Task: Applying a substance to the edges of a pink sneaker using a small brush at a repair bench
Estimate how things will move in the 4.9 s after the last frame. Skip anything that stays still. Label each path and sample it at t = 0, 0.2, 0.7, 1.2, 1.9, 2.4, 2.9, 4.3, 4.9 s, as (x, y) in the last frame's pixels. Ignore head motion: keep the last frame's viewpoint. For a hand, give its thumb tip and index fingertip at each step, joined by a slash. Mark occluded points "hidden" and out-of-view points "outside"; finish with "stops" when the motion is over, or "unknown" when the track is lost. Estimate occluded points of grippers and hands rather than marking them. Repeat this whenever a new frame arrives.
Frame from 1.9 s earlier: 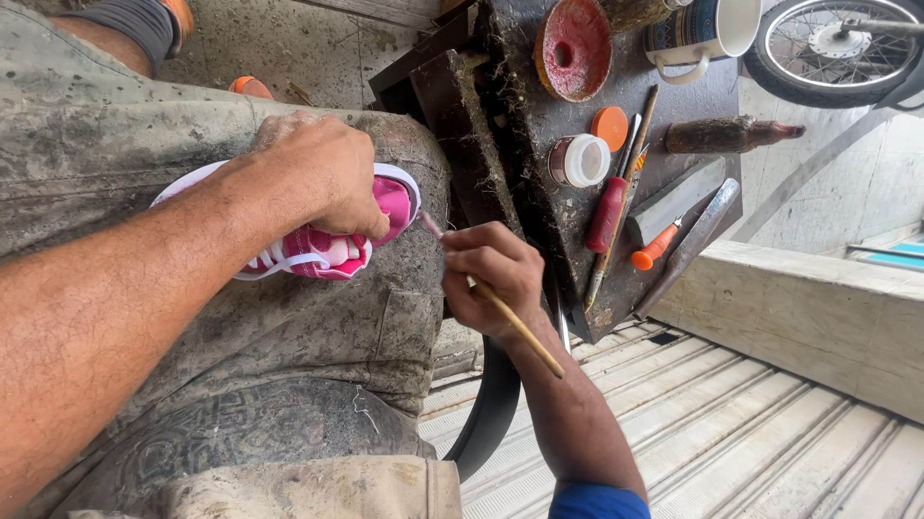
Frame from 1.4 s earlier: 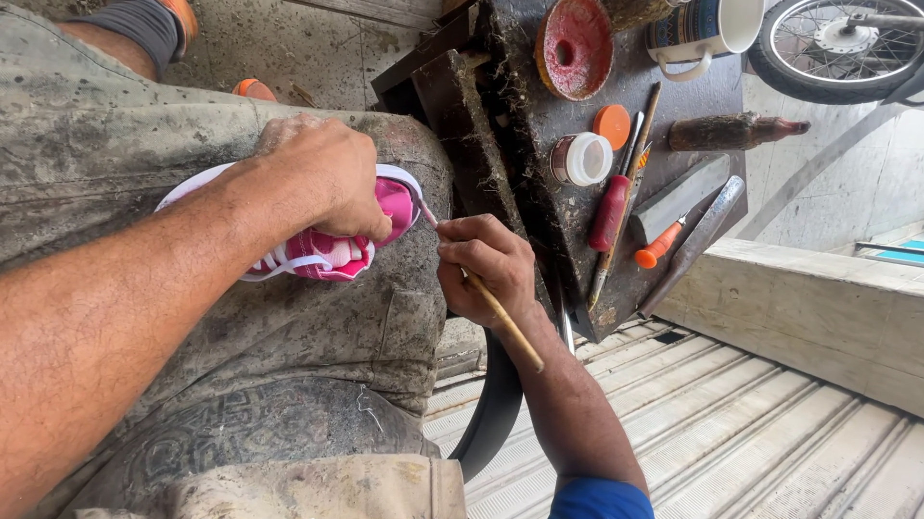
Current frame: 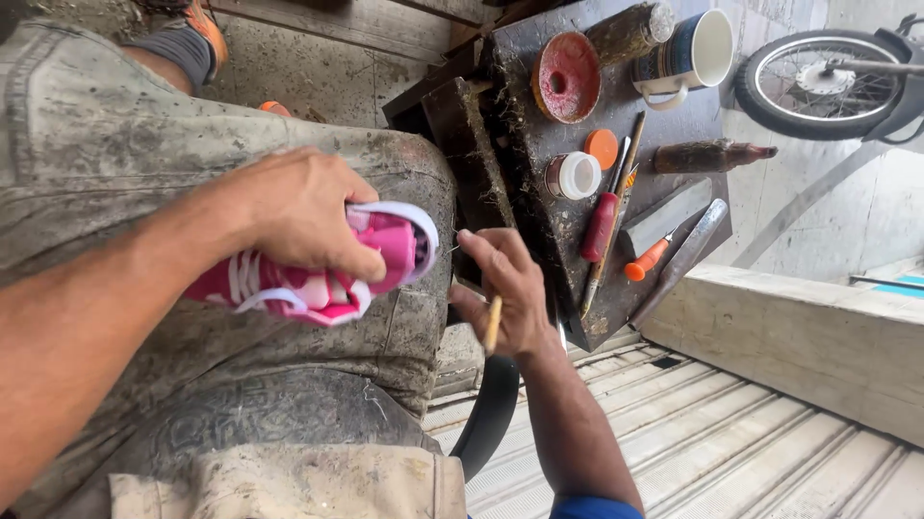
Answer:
pink and white sneaker: (310, 280) (278, 339) (245, 381) (304, 311) (335, 338) (327, 344) (324, 348) (331, 273) (365, 244)
small wooden-handled brush: (495, 307) (452, 354) (420, 392) (555, 338) (486, 388) (496, 369) (485, 339) (677, 243) (665, 212)
left hand: (374, 287)/(349, 263) (354, 345)/(309, 318) (339, 386)/(296, 367) (357, 289)/(321, 265) (378, 311)/(344, 283) (381, 317)/(346, 295) (381, 319)/(347, 299) (395, 249)/(357, 171) (422, 229)/(396, 187)
right hand: (456, 289)/(461, 229) (408, 348)/(422, 272) (382, 385)/(374, 324) (515, 324)/(520, 268) (442, 313)/(455, 327) (439, 306)/(453, 309) (422, 294)/(440, 296) (632, 214)/(631, 213) (637, 200)/(649, 197)

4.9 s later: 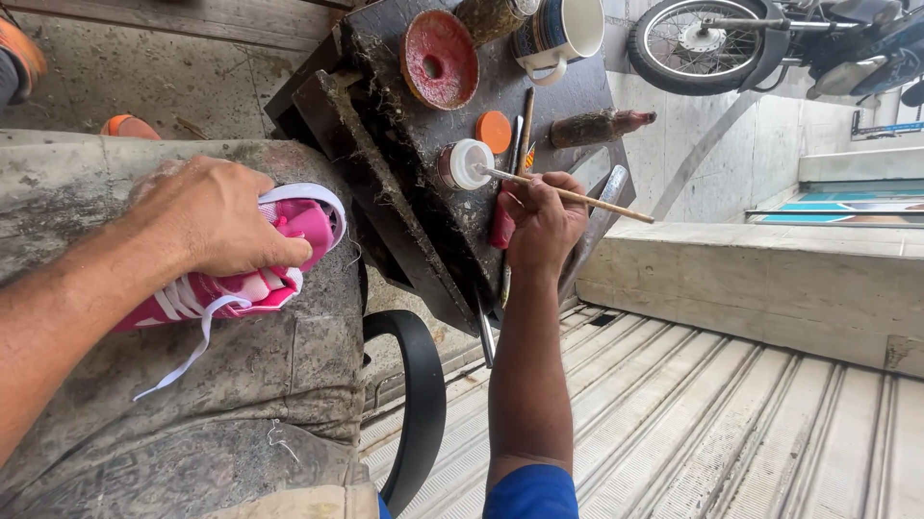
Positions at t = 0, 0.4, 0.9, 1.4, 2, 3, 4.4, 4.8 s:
pink and white sneaker: (238, 280) (250, 277) (244, 278) (235, 266) (234, 255) (211, 250) (209, 251) (194, 254)
small wooden-handled brush: (563, 193) (536, 215) (452, 250) (415, 225) (408, 239) (402, 216) (396, 222) (395, 208)
left hand: (303, 252)/(268, 206) (320, 253)/(268, 213) (299, 255)/(260, 237) (306, 252)/(261, 220) (310, 245)/(258, 217) (286, 239)/(242, 229) (289, 243)/(238, 230) (271, 245)/(247, 240)
right hand: (536, 185)/(546, 180) (530, 192)/(530, 204) (389, 246)/(394, 250) (351, 248)/(356, 240) (368, 246)/(350, 244) (335, 251)/(346, 240) (330, 243)/(345, 240) (332, 248)/(328, 237)

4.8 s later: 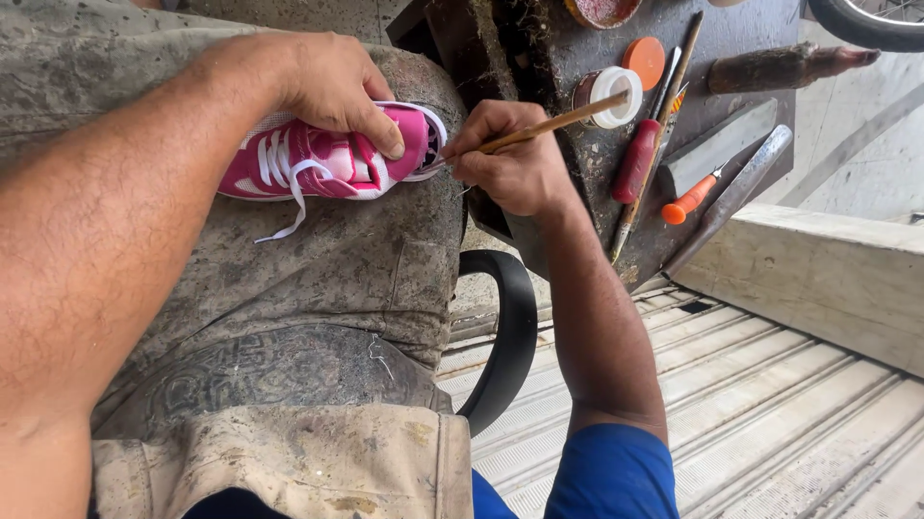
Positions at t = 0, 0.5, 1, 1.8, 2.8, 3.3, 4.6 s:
pink and white sneaker: (329, 154) (317, 139) (316, 146) (336, 179) (276, 344) (279, 344) (269, 341)
small wooden-handled brush: (527, 134) (515, 177) (771, 189) (727, 143) (503, 397) (506, 367) (508, 421)
left hand: (399, 156)/(375, 149) (429, 183)/(405, 101) (398, 187)/(400, 104) (392, 211)/(380, 133) (315, 350)/(360, 304) (315, 364)/(360, 314) (314, 375)/(350, 303)
right hand: (454, 169)/(452, 157) (465, 170)/(455, 171) (699, 149)/(718, 151) (675, 125)/(698, 122) (420, 384)/(439, 389) (426, 361)/(447, 359) (404, 379)/(424, 391)

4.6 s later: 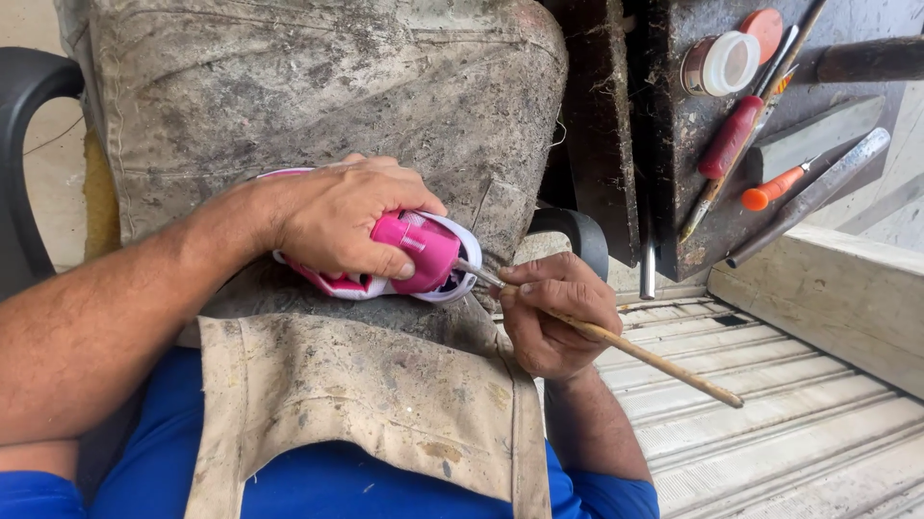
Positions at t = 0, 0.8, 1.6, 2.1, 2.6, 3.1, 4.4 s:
pink and white sneaker: (372, 242) (370, 241) (374, 245) (381, 244) (354, 240) (342, 241) (335, 243)
small wooden-handled brush: (596, 333) (589, 344) (564, 332) (588, 317) (654, 326) (604, 288) (568, 269)
left hand: (411, 277)/(443, 223) (402, 281)/(437, 223) (420, 238)/(420, 232) (412, 239)/(432, 224) (420, 270)/(414, 227) (415, 314)/(414, 226) (434, 329)/(414, 221)
right hand: (500, 286)/(518, 299) (492, 316)/(503, 319) (468, 294)/(477, 308) (489, 274)/(501, 289) (564, 309)/(583, 308) (503, 272)/(523, 271) (450, 257)/(463, 263)

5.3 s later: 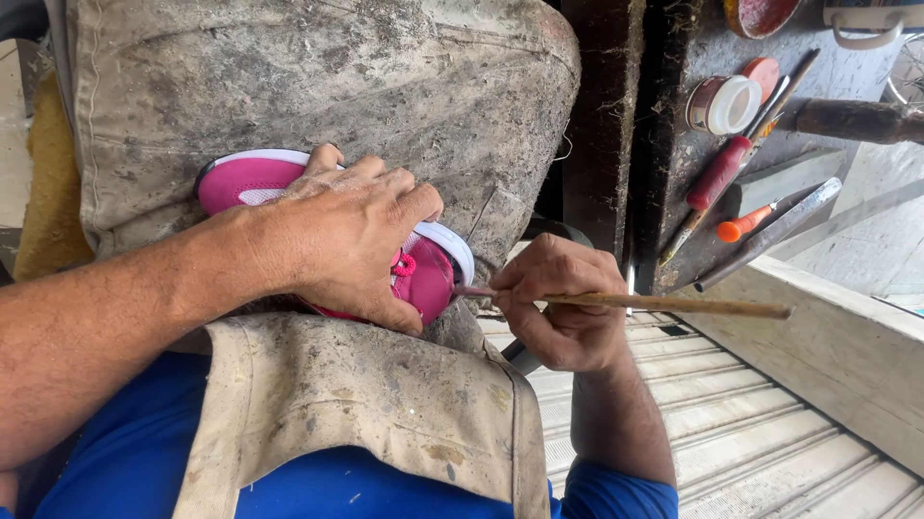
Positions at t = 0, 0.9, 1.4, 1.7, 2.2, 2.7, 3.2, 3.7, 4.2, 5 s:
pink and white sneaker: (338, 235) (360, 240) (357, 239) (356, 240) (373, 230) (370, 221) (372, 191) (395, 198) stops
small wooden-handled brush: (621, 301) (587, 298) (583, 310) (576, 308) (694, 291) (811, 312) (841, 168) (821, 170) (720, 239) (594, 235)
left hand: (421, 332)/(418, 221) (393, 238)/(417, 191) (378, 251)/(407, 190) (379, 246)/(409, 184) (419, 249)/(440, 179) (430, 226)/(429, 177) (463, 152)/(439, 122) (470, 165)/(450, 139) (477, 156)/(468, 130) (477, 154)/(470, 127)
right hand: (500, 293)/(520, 305) (495, 283)/(521, 292) (489, 284)/(506, 296) (480, 295)/(500, 308) (620, 258)/(636, 267) (742, 262)/(761, 259) (783, 133)/(791, 126) (783, 140)/(804, 144) (731, 220)/(719, 211) (531, 204)/(544, 209)

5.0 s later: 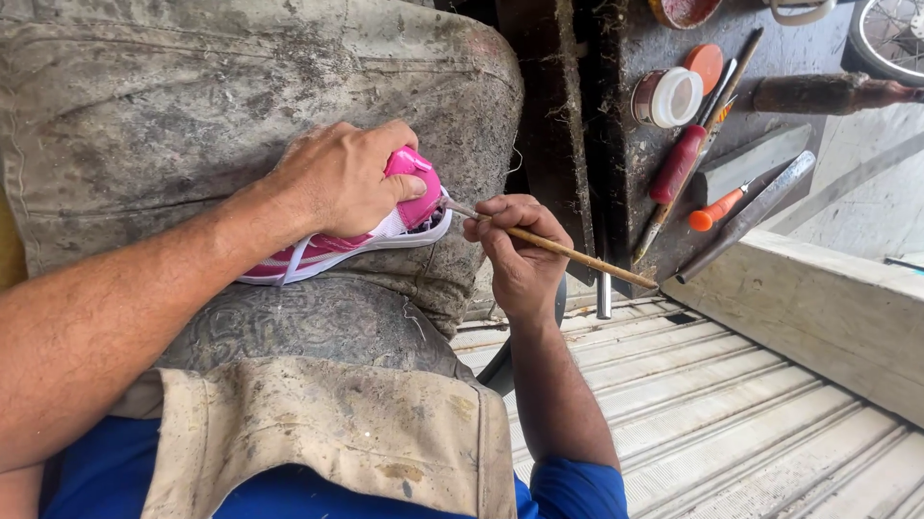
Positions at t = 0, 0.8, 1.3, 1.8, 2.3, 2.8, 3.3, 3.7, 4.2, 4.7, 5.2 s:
pink and white sneaker: (346, 234) (351, 235) (352, 236) (351, 234) (356, 235) (359, 235) (356, 235) (364, 232) (342, 226) (315, 227) (271, 265)
small wooden-handled brush: (549, 245) (549, 238) (534, 252) (525, 231) (532, 223) (558, 226) (542, 249) (537, 221) (609, 188) (485, 210) (495, 308)
left hand: (419, 180)/(412, 153) (420, 182)/(412, 156) (419, 183)/(411, 154) (426, 188)/(403, 155) (428, 194)/(401, 156) (426, 188)/(405, 152) (428, 189)/(407, 156) (431, 195)/(411, 158) (432, 207)/(403, 173) (330, 199)/(335, 125) (324, 339)/(289, 164)
right hand: (483, 222)/(496, 225) (485, 217)/(501, 221) (467, 233)/(483, 238) (446, 233)/(461, 226) (447, 229)/(465, 221) (490, 204)/(508, 211) (470, 230)/(489, 240) (451, 230)/(465, 224) (520, 207)/(514, 205) (375, 278)/(404, 153) (363, 348)/(406, 206)

